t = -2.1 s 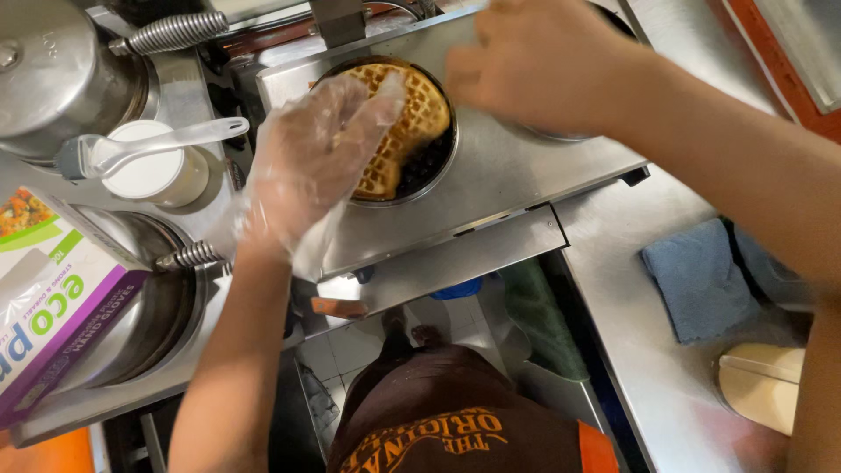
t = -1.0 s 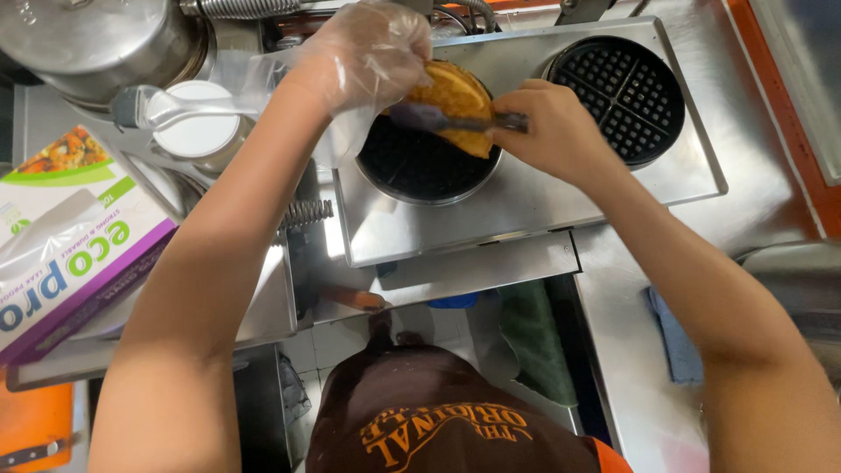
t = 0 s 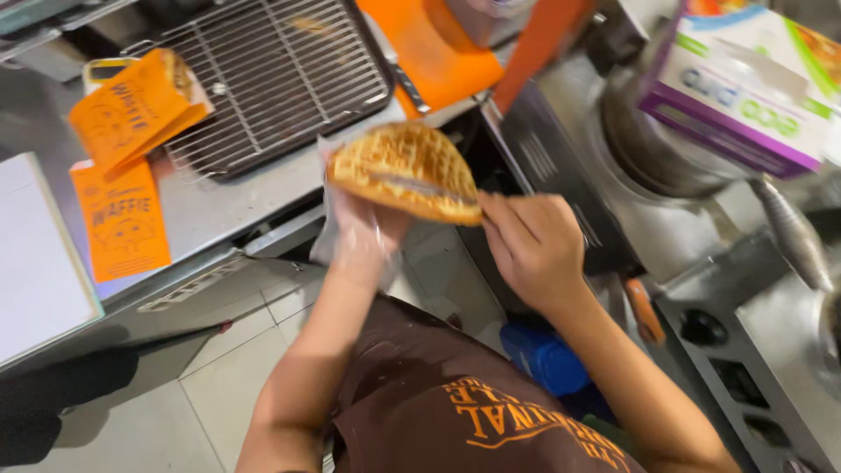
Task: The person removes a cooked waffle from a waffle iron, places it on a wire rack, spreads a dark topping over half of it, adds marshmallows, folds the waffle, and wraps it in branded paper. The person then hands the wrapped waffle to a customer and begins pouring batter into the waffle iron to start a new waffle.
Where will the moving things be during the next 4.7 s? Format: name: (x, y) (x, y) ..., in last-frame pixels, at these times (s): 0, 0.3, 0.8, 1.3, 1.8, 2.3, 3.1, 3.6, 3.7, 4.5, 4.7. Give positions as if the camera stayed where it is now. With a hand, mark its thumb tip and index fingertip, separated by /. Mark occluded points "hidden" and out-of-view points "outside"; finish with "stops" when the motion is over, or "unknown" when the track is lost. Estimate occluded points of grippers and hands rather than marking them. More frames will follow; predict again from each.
round waffle: (405, 173) (267, 91) (250, 90) (260, 105) (257, 80) (231, 73) (264, 80) (240, 153) (267, 82) outside (240, 111)
metal tongs: (447, 193) (307, 119) (387, 157) (356, 103) (315, 84) (317, 80) (320, 73) (277, 130) (337, 73) (342, 22) (280, 107)
waffle in orange paper sleeve: (138, 108) (138, 108) (138, 108) (138, 108) (138, 108) (138, 108) (82, 119) outside outside stops
left hand: (325, 149)/(384, 127) (163, 75)/(230, 63) (310, 150)/(303, 103) (272, 76)/(286, 60) (264, 52)/(265, 28) outside (178, 177)/(177, 182) (132, 151)/(130, 151) (126, 159)/(124, 157) (122, 117)/(103, 108) (166, 74)/(167, 69)
right hand: (485, 220)/(483, 198) (342, 141)/(329, 113) (392, 189)/(400, 171) (372, 125)/(380, 109) (308, 87)/(304, 71) (305, 97)/(292, 76) (334, 82)/(335, 68) (310, 126)/(305, 113) (343, 79)/(332, 62) (350, 42)/(348, 25) (313, 123)/(311, 114)

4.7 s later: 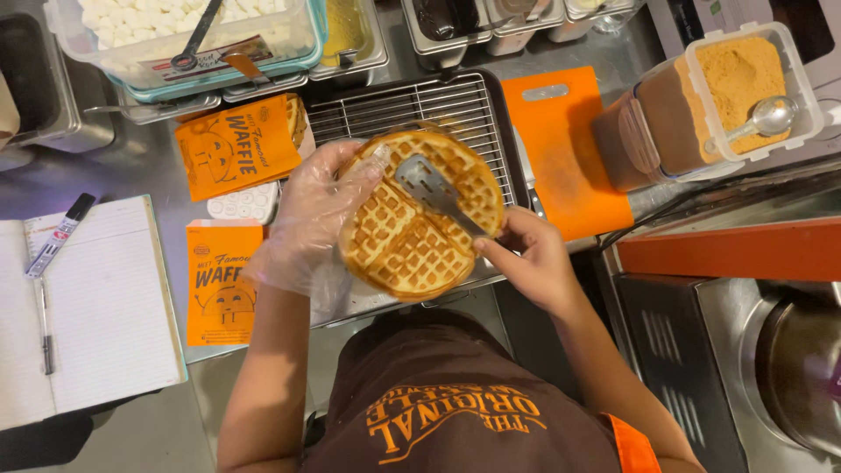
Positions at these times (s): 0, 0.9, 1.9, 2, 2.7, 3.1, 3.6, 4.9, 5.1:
round waffle: (420, 213) (490, 106) (470, 172) (593, 112) (430, 210) (569, 118) (579, 113) (433, 209) (414, 173)
metal tongs: (453, 210) (536, 144) (524, 196) (597, 157) (461, 246) (572, 145) (571, 150) (464, 207) (503, 198)
left hand: (377, 167)/(372, 147) (310, 163)/(297, 146) (274, 196)/(263, 167) (276, 194)/(270, 170) (431, 221)/(434, 201) (287, 176)/(273, 140) (276, 208)/(264, 176) (397, 170)/(391, 148) (386, 146)/(386, 143)
right hand: (480, 245)/(480, 231) (555, 174)/(560, 161) (544, 224)/(551, 213) (608, 189)/(620, 185) (492, 262)/(487, 232) (580, 180)/(590, 170) (581, 179)/(590, 174) (492, 234)/(492, 221) (515, 218)/(516, 205)

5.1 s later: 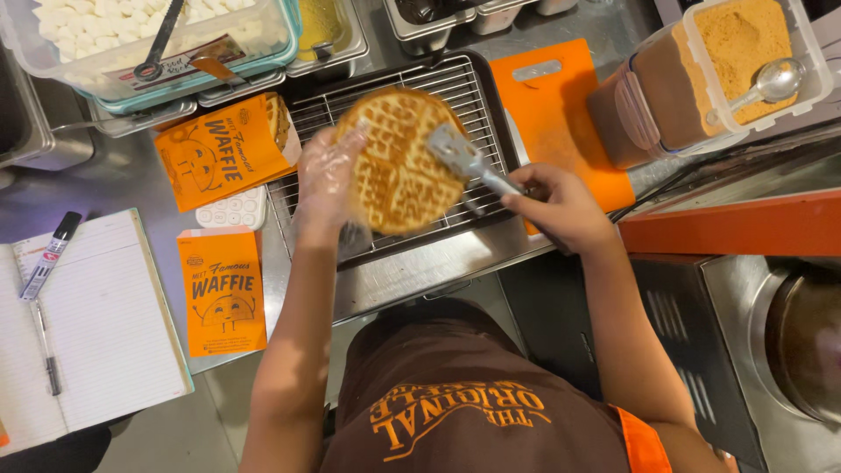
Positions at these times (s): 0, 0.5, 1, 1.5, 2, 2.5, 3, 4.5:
round waffle: (398, 160) (401, 147) (397, 170) (387, 157) (387, 162) (383, 153) (381, 152) (393, 160)
metal tongs: (493, 180) (488, 213) (490, 221) (462, 223) (515, 175) (510, 177) (497, 198) (492, 202)
left hand: (365, 134)/(366, 131) (440, 134)/(408, 82) (436, 164)/(452, 94) (451, 149)/(438, 97) (444, 170)/(454, 117) (438, 165)/(442, 112) (429, 175)/(447, 131) (442, 155)/(429, 94)
right hand: (506, 200)/(507, 186) (509, 232)/(509, 213) (524, 236)/(522, 218) (497, 235)/(493, 218) (538, 194)/(539, 183) (536, 200)/(535, 186) (520, 215)/(518, 200) (522, 210)/(518, 194)

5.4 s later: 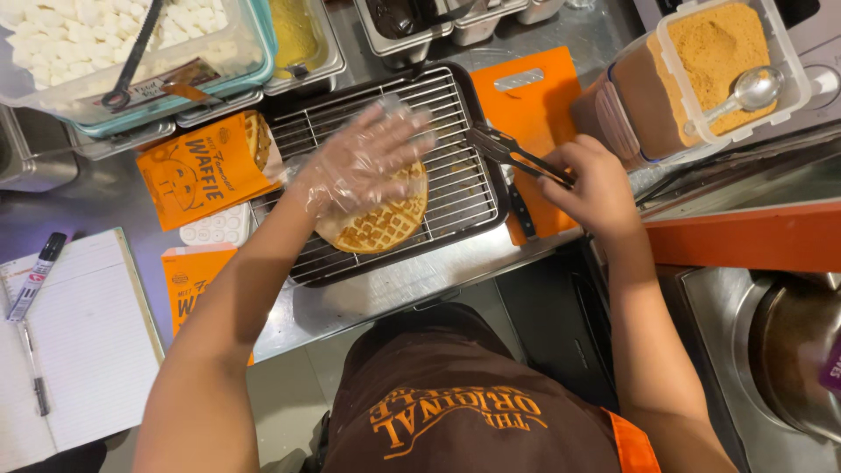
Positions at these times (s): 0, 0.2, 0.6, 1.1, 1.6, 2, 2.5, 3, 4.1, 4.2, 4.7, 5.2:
round waffle: (368, 193) (364, 190) (366, 196) (527, 96) (467, 146) (347, 241) (362, 191) (356, 194) (365, 148) (369, 140) (372, 69) (372, 45)
metal tongs: (523, 158) (495, 185) (463, 207) (551, 121) (509, 158) (407, 223) (503, 183) (519, 114) (538, 154) stops
metal spreading spatula: (440, 18) (440, 18) (440, 18) (440, 18) (440, 18) (440, 18) (440, 18) (440, 18) outside outside outside outside
left hand: (408, 186)/(431, 134) (387, 156)/(391, 117) (400, 157)/(392, 147) (298, 158)/(297, 132) (176, 227)/(193, 214) (269, 225)/(298, 200) (300, 209)/(351, 177) (303, 178)/(337, 165) (286, 131)/(335, 122) (290, 121)/(341, 112) (304, 54)/(362, 33) (290, 41)/(341, 19)
right hand: (539, 182)/(545, 166) (513, 212)/(521, 190) (478, 232)/(480, 210) (576, 163)/(585, 152) (534, 201)/(538, 187) (436, 260)/(443, 251) (499, 225)/(516, 207) (505, 118)/(526, 68) outside outside outside outside

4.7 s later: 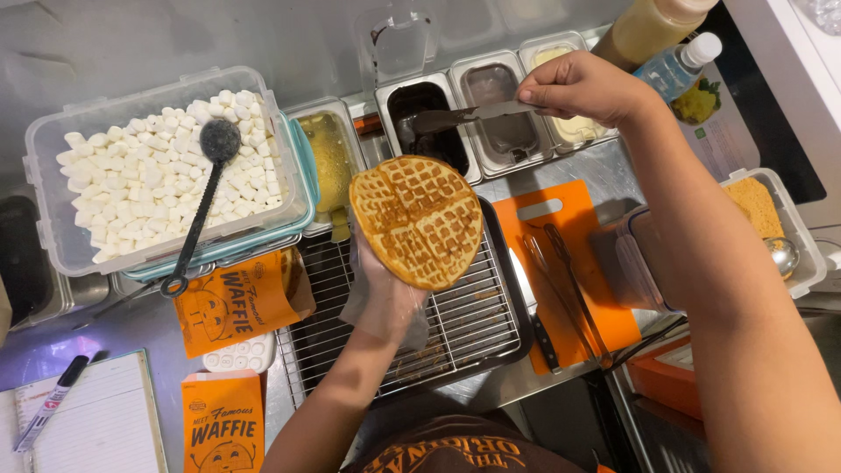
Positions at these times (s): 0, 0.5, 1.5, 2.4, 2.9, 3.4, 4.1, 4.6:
round waffle: (415, 221) (417, 203) (415, 310) stops
metal spreading spatula: (476, 113) (492, 136) (492, 332) (461, 351) (476, 327) (498, 362) (520, 366) (487, 369)
left hand: (354, 212)/(407, 188) (344, 204)/(390, 177) (396, 278)/(386, 244) (406, 283)/(411, 250) stops
right hand: (526, 97)/(522, 109) (546, 128)/(541, 121) (527, 362)/(522, 344) (498, 374)/(484, 355) (512, 350)/(494, 330) (531, 393)/(521, 373) (552, 404)/(541, 379) (533, 404)/(515, 379)

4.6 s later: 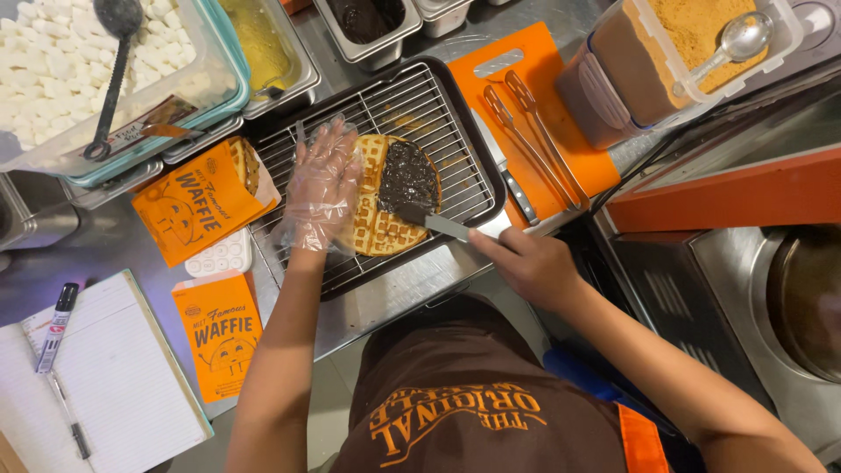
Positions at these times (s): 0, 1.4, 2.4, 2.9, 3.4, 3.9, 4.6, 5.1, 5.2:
round waffle: (380, 194) (380, 194) (380, 194) (382, 186) (377, 144) stops
metal spreading spatula: (447, 226) (430, 190) (484, 240) (482, 170) (364, 7) (395, 24) (449, 70) (458, 162) (449, 168)
left hand: (358, 162)/(354, 132) (355, 162)/(354, 131) (355, 153)/(334, 114) (379, 251)/(342, 156) (388, 202)/(325, 131) (385, 201)/(322, 128) (352, 169)/(311, 126) (347, 149)/(315, 111) (347, 151)/(317, 113)
right hand: (500, 254)/(476, 232) (463, 215)/(446, 197) (518, 245)/(507, 260) (522, 181)/(520, 207) outside/(378, 2) (412, 9)/(408, 7) (491, 83)/(477, 86) (498, 191)/(489, 173) (488, 201)/(478, 182)

